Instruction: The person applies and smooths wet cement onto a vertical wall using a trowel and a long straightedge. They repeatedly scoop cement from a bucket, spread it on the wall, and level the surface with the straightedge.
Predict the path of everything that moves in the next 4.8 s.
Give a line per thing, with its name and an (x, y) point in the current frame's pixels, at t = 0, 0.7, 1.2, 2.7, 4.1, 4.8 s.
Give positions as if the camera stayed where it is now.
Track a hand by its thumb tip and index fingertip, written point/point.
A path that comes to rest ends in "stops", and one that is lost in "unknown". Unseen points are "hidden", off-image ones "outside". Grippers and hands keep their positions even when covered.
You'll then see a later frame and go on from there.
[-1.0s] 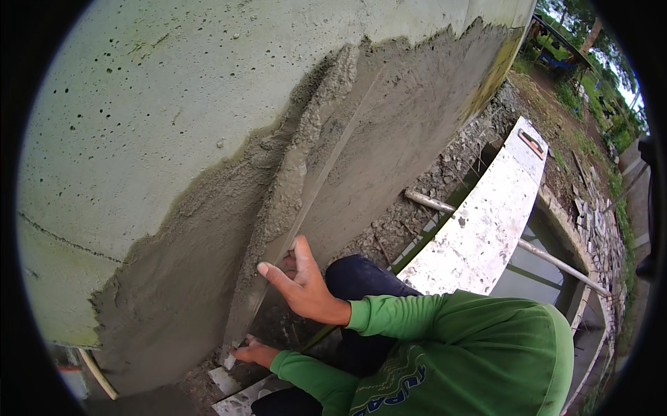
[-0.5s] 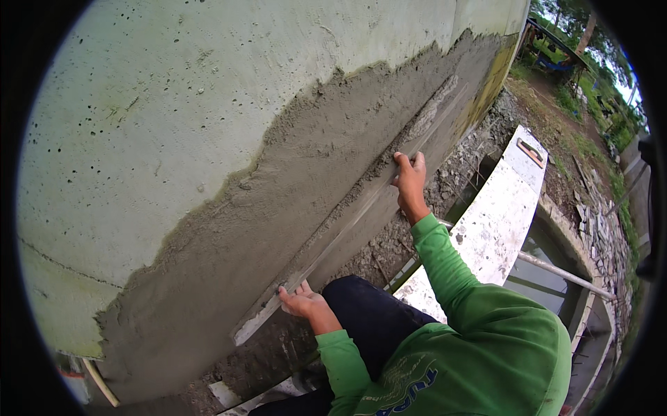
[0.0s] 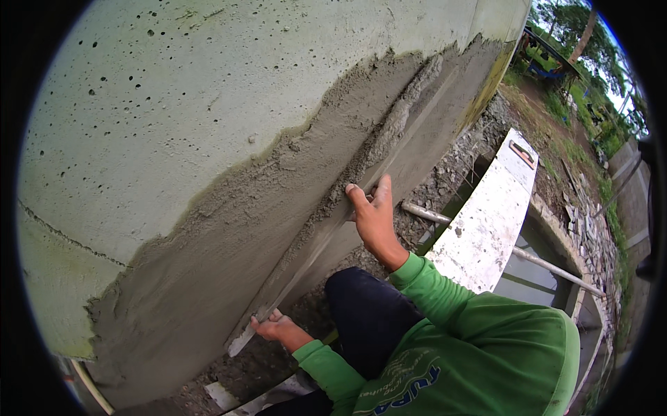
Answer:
long cement-covered straightedge: (344, 203) (295, 230) (379, 208) (394, 174) (361, 190) (385, 170)
left hand: (249, 316)/(254, 311) (214, 361)/(216, 358) (310, 261)/(309, 267) (305, 263)/(309, 260) (263, 312)/(267, 306) (288, 275)/(296, 270)
right hand: (352, 185)/(363, 179) (282, 272)/(292, 252) (421, 161)/(422, 163) (427, 130)/(431, 131) (380, 179)/(386, 175) (417, 125)/(424, 126)

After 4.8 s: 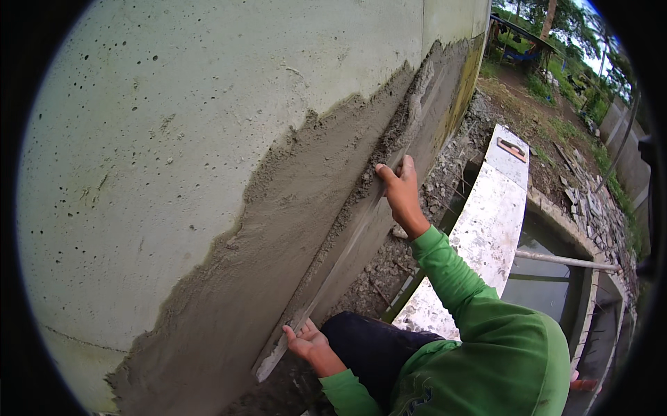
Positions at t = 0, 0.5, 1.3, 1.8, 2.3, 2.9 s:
long cement-covered straightedge: (356, 216) (270, 266) outside hidden hidden hidden
left hand: (280, 327)/(289, 319) (236, 392)/(232, 390) unknown
right hand: (380, 165)/(389, 163) (274, 309)/(291, 294) (301, 352)/(298, 356) (307, 415)/outside outside unknown

